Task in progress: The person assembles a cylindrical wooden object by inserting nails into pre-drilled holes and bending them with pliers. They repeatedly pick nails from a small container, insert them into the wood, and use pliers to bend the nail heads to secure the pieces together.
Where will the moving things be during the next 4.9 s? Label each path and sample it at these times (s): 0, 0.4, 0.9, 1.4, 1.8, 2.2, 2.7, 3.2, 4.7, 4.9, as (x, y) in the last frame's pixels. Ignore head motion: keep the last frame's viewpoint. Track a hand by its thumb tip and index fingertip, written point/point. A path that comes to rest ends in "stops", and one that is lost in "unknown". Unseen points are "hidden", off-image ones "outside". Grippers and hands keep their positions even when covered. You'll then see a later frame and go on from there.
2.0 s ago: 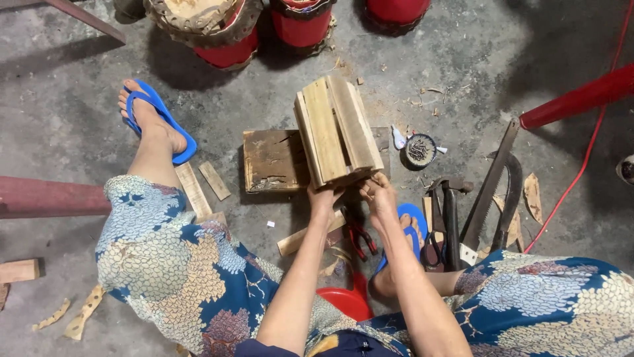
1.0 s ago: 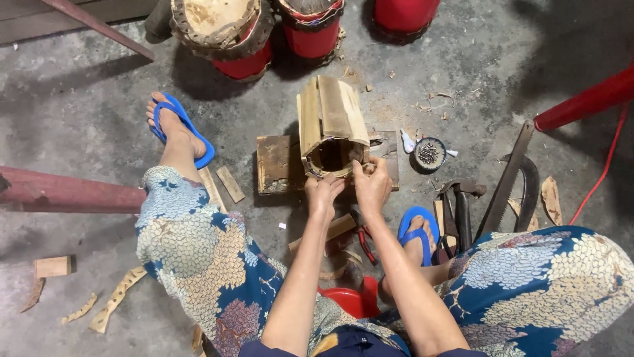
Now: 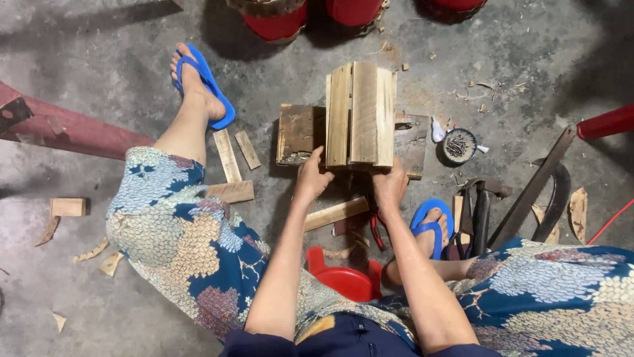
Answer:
wooden slat cylinder (drum body): (361, 116) (355, 118) (347, 115) (346, 111) (338, 106) (363, 116) (367, 128) (371, 115) (376, 119) (375, 121)
long pale wooden slat: (336, 213) (326, 217) (340, 214) (408, 170) (385, 140) hidden hidden hidden hidden hidden
left hand: (331, 177)/(322, 148) (330, 177)/(314, 137) (326, 166)/(313, 142) (323, 154)/(314, 136) (319, 161)/(308, 137) (342, 164)/(331, 145) (349, 176)/(333, 156) (349, 166)/(335, 141) (352, 170)/(336, 144) (352, 173)/(335, 147)
right hand: (375, 165)/(384, 162) (350, 221)/(343, 202) (363, 220)/(366, 212) (424, 199)/(425, 198) (383, 167)/(388, 161) (376, 181)/(379, 169) (375, 176)/(378, 171) (383, 170)/(388, 160) (379, 173)/(384, 166) (381, 172)/(386, 167)

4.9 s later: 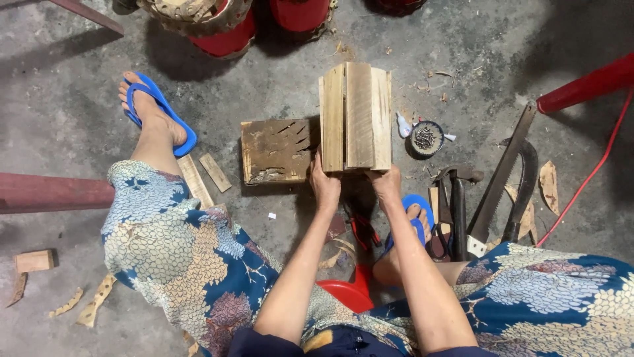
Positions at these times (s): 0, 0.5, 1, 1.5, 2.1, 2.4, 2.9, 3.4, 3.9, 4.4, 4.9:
left hand: (339, 172)/(318, 149) (337, 172)/(321, 151) (337, 172)/(322, 150) (339, 176)/(327, 146) (342, 166)/(327, 149) (345, 164)/(327, 147) (349, 165)/(330, 146) (356, 165)/(334, 145) (358, 170)/(334, 146) (354, 170)/(332, 148) (350, 174)/(332, 145)
right hand: (367, 168)/(372, 162) (367, 169)/(374, 162) (368, 165)/(377, 157) (374, 165)/(380, 156) (372, 164)/(382, 154) (365, 172)/(382, 152) (428, 151)/(430, 150) (429, 140)/(430, 138) (431, 141)/(435, 141) (436, 135)/(436, 131) (440, 145)/(439, 137)

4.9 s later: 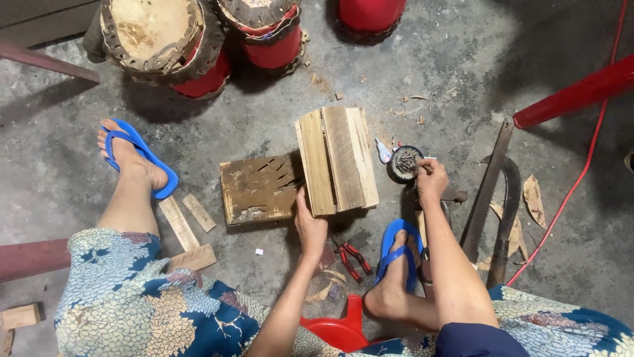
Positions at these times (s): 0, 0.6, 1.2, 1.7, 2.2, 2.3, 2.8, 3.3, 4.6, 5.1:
left hand: (326, 212)/(306, 185) (327, 210)/(305, 186) (332, 209)/(307, 186) (326, 211)/(305, 185) (326, 213)/(304, 184) (326, 211)/(303, 183) (323, 208)/(303, 185) (331, 223)/(328, 216) (333, 220)/(337, 226) (335, 222)/(332, 216)
right hand: (420, 170)/(418, 164) (407, 176)/(402, 168) (404, 171)/(406, 169) (408, 168)/(403, 162) (401, 172)/(403, 166) (406, 171)/(409, 169) (383, 211)/(388, 208) (352, 207)/(353, 207) (347, 207)/(351, 217) (349, 207)/(353, 219)

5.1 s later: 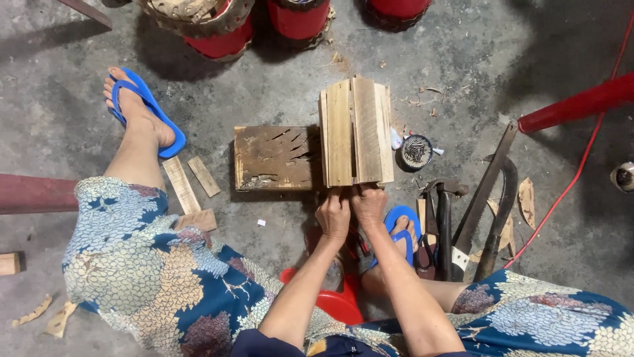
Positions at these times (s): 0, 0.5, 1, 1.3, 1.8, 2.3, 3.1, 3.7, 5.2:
red-handled pliers: (355, 248) (355, 248) (355, 248) (359, 238) (366, 224) (362, 203) (364, 200) (365, 202) (360, 200)
left hand: (342, 199)/(340, 192) (345, 199)/(345, 204) (342, 197)/(344, 203) (343, 193)/(343, 202) (342, 194)/(343, 201) (338, 203)/(341, 207) (338, 204)/(342, 207) (338, 200)/(341, 206) (331, 191)/(325, 166)
right hand: (356, 187)/(359, 199) (357, 186)/(357, 196) (365, 205)/(364, 200) (341, 255)/(356, 234) (366, 241)/(372, 229) (366, 206)/(371, 201) (367, 210)/(374, 198) (368, 210)/(373, 202) (361, 213)/(369, 203)

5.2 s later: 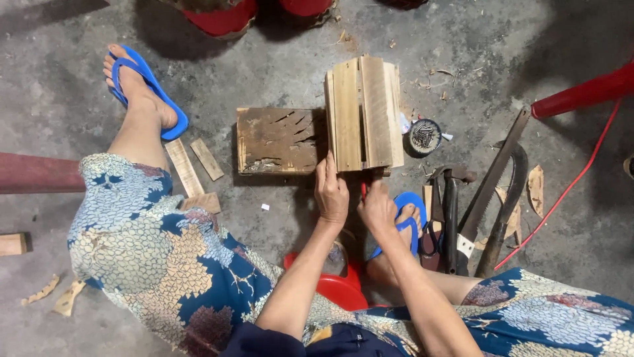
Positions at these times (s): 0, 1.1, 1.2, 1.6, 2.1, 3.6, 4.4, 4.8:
wooden slat cylinder (drum body): (364, 115) (364, 116) (362, 116) (361, 115) (364, 122) (361, 154) (363, 162) (355, 150)
red-handled pliers: (365, 187) (366, 188) (373, 188) (351, 215) (363, 227) stops
left hand: (336, 178)/(330, 152) (336, 180)/(331, 153) (337, 179)/(329, 153) (342, 170)/(326, 151) (313, 104)/(303, 91) (311, 135)/(301, 101) (310, 154)/(304, 144) (317, 169)/(319, 168)
right hand: (364, 201)/(373, 191) (366, 191)/(376, 194) (376, 192)/(381, 189) (352, 232)/(363, 215) (397, 186)/(385, 183) (430, 157)/(420, 141) (417, 143)/(422, 123) (366, 111)/(374, 83)

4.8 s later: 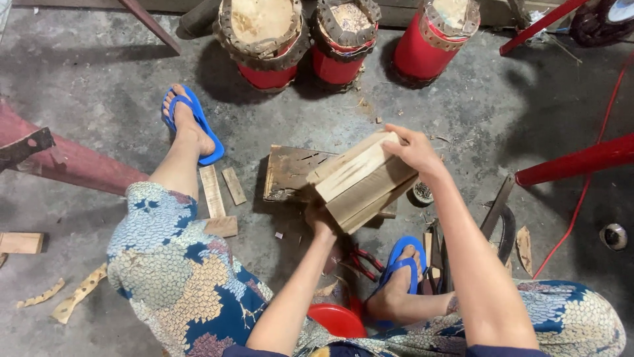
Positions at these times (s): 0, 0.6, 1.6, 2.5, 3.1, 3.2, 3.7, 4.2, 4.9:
wooden slat cylinder (drum body): (364, 179) (350, 169) (350, 166) (347, 167) (352, 171) (353, 171) (350, 173) (348, 174) (344, 173)
left hand: (327, 195)/(328, 195) (342, 210)/(336, 210) (333, 202)/(325, 206) (340, 206)/(330, 207) (351, 199)/(339, 205) (351, 200)/(341, 205) (351, 205)/(339, 205) (352, 213)/(335, 209) (336, 215)/(329, 215)
right hand: (378, 146)/(386, 126) (336, 132)/(331, 116) (429, 165)/(431, 159) (435, 205)/(436, 204) (430, 187)/(431, 187) (432, 187)/(433, 186) (421, 189)/(422, 188) (422, 187)/(424, 189) (426, 185)/(428, 181)

